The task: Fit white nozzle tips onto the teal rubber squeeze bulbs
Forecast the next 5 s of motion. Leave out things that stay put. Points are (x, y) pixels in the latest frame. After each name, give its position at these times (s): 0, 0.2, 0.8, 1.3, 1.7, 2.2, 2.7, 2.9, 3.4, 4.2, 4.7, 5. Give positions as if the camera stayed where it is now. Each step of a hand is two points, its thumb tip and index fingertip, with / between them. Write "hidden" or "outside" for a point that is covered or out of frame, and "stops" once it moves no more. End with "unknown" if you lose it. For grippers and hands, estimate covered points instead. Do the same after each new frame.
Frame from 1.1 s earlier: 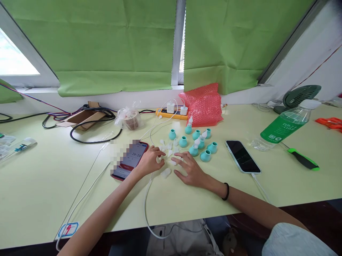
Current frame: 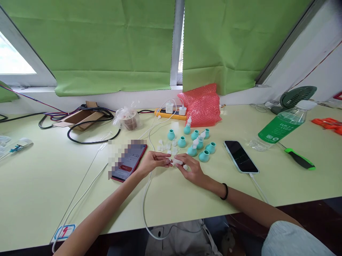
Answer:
left hand: (169, 161)/(172, 157) (170, 162)/(172, 159) (174, 165)/(175, 165) (174, 164)/(176, 164) (175, 164)/(176, 162) (172, 169)/(179, 159) (172, 170)/(180, 162) (173, 165)/(176, 154) (179, 172)/(179, 166) (178, 174)/(179, 165) (177, 169)/(178, 161) (176, 172)/(176, 162)
right hand: (179, 166)/(175, 159) (178, 165)/(177, 157) (176, 169)/(179, 160) (176, 168)/(179, 159) (176, 168)/(180, 160) (178, 168)/(183, 159) (177, 169)/(184, 162) (177, 167)/(182, 160) (175, 170)/(175, 165) (176, 171)/(174, 165) (205, 157)/(208, 150) (203, 160)/(206, 156)

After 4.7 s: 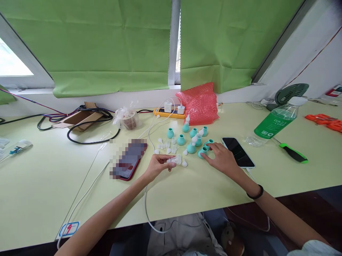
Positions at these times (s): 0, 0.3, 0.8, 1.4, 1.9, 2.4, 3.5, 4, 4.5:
teal rubber squeeze bulb: (203, 152) (202, 155) (185, 161) (186, 161) (186, 162) (185, 164) (186, 165) (190, 166) (190, 162)
left hand: (177, 166)/(177, 158) (176, 168)/(176, 159) (176, 166)/(175, 156) (176, 161)/(176, 153) (174, 161)/(174, 156) (175, 162)/(176, 160) (170, 152)/(175, 146) (163, 138)/(167, 136) (166, 139)/(166, 137)
right hand: (204, 153)/(206, 147) (201, 157)/(204, 152) (183, 167)/(180, 158) (183, 166)/(181, 157) (182, 165)/(181, 160) (185, 162)/(181, 161) (178, 168)/(179, 164) (181, 168)/(180, 164) (183, 162)/(182, 157)

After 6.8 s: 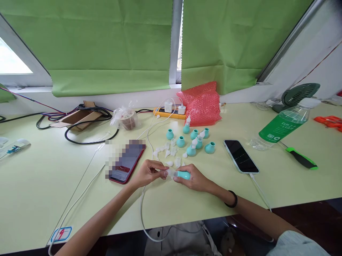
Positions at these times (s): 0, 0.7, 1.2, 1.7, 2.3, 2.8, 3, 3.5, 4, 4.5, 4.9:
teal rubber squeeze bulb: (184, 175) (186, 172) (188, 171) (201, 153) (200, 152) (200, 152) (202, 155) stops
translucent white nozzle: (172, 174) (174, 168) (176, 165) (203, 142) (204, 140) (208, 145) (210, 147) (207, 149) stops
small white nozzle tip: (168, 172) (168, 167) (171, 164) (204, 138) (205, 136) (211, 143) (213, 145) hidden hidden hidden (209, 144)
left hand: (168, 174)/(171, 171) (169, 172)/(170, 164) (169, 172)/(171, 160) (168, 172)/(174, 164) (162, 164)/(166, 160) (165, 168)/(167, 165) (164, 167)/(166, 166) (164, 166)/(165, 166) (164, 166)/(165, 166) (164, 163)/(163, 165) (162, 162)/(164, 157)
right hand: (175, 180)/(179, 182) (177, 174)/(173, 167) (181, 172)/(179, 166) (199, 147)/(201, 147) (201, 144)/(201, 142) (203, 143)/(207, 134) (203, 142)/(210, 134) (211, 140)/(209, 137) (209, 142)/(204, 139) (194, 157)/(194, 155) (181, 169)/(174, 168)

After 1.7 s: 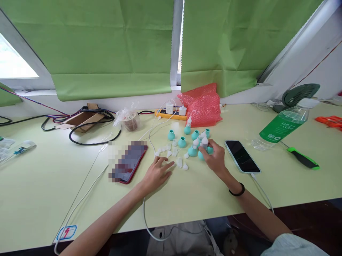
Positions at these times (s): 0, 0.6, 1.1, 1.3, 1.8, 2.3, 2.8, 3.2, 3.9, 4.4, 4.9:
translucent white nozzle: (205, 142) (205, 140) (209, 145) (211, 147) (208, 148) stops
small white nozzle tip: (205, 138) (206, 137) (212, 143) (214, 145) hidden hidden hidden (210, 144) stops
translucent white nozzle: (179, 163) (179, 163) (179, 163) (179, 163) (179, 163) (179, 163) (179, 163) (179, 163) (181, 165) (187, 163) (182, 163)
small white nozzle tip: hidden hidden hidden hidden hidden hidden hidden hidden hidden (176, 143) (176, 163)
left hand: (170, 172)/(176, 164) (164, 164)/(168, 160) (167, 168)/(169, 165) (166, 167)/(168, 166) (166, 166)/(167, 166) (166, 166)/(167, 166) (166, 163)/(165, 164) (164, 162)/(166, 157) (172, 161)/(177, 153) (176, 151)/(176, 154) (175, 164)/(174, 163)
right hand: (201, 147)/(203, 147) (202, 144)/(202, 143) (204, 143)/(208, 135) (204, 143)/(211, 134) (212, 140)/(210, 137) (210, 142)/(205, 139) (196, 157)/(196, 154) (183, 169)/(176, 168) (182, 169)/(176, 164) (186, 166)/(182, 162) (181, 166)/(179, 160)

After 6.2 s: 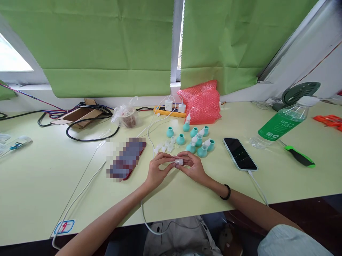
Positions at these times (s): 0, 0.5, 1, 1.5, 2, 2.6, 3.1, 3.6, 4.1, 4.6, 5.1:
right hand: (176, 167)/(178, 157) (176, 167)/(177, 158) (176, 167)/(177, 159) (175, 170)/(176, 162) (175, 169)/(175, 161) (181, 159)/(180, 158) (181, 165)/(177, 162) (177, 171)/(175, 163) (176, 172)/(176, 165) stops

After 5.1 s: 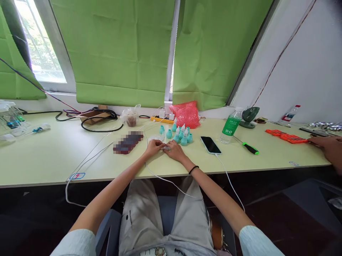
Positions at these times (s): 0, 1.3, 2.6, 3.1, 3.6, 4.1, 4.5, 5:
teal rubber squeeze bulb: (162, 129) (162, 129) (163, 131) (161, 124) (161, 140) stops
left hand: (166, 144)/(165, 147) (166, 144)/(167, 142) (161, 132)/(163, 130) (163, 125)/(164, 123) (167, 142)/(166, 140) (167, 146)/(166, 140) (164, 147)/(164, 143) (165, 146)/(164, 142)
right hand: (164, 150)/(165, 148) (167, 145)/(166, 141) (166, 145)/(168, 144) (167, 142)/(168, 141) (167, 142)/(168, 142) (169, 142)/(171, 142) (167, 145)/(167, 145) (168, 146)/(168, 146)

